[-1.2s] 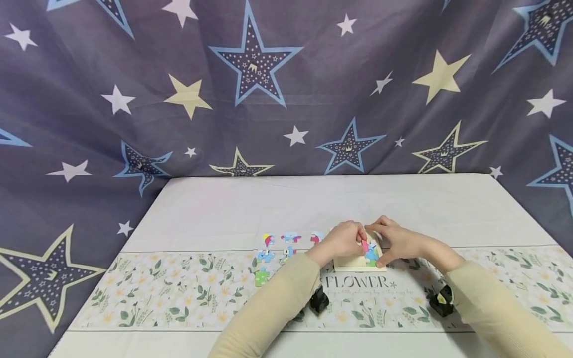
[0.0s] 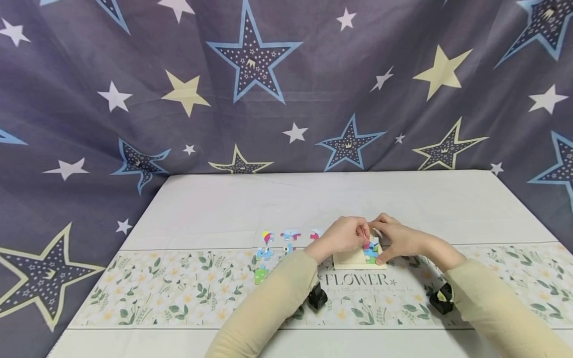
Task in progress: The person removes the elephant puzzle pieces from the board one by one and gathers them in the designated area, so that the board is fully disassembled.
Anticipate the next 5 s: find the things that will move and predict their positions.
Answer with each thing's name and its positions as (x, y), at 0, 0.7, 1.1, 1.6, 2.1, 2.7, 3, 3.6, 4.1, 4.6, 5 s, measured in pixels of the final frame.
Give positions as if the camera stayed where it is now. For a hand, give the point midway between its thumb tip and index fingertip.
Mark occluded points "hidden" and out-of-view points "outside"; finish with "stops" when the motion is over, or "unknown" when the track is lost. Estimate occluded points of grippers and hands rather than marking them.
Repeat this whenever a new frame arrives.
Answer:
pink and blue puzzle piece: (370, 244) (356, 240) (343, 240) (327, 242) (315, 247) (314, 253) stops
left hand: (361, 239) (347, 234) (334, 232) (318, 235) (308, 243) (307, 249) (307, 248) (314, 246) (344, 248) (362, 252) (364, 254)

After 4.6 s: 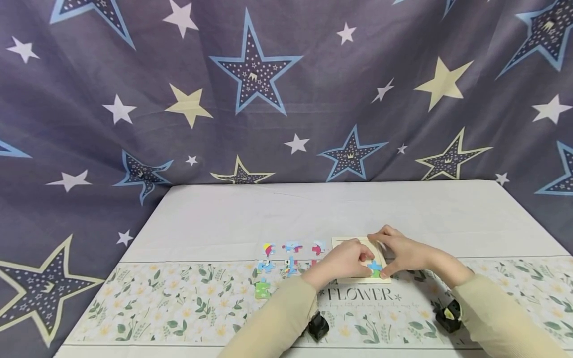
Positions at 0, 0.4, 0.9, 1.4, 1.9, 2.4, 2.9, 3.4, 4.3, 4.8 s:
blue and green puzzle piece: (375, 268) (375, 268) (375, 268) (376, 267) (375, 266) (369, 264) (356, 264) (338, 267) (321, 283) (320, 283)
left hand: (365, 264) (367, 266) (367, 266) (365, 261) (364, 257) (359, 255) (347, 255) (330, 258) (312, 274) (312, 275)

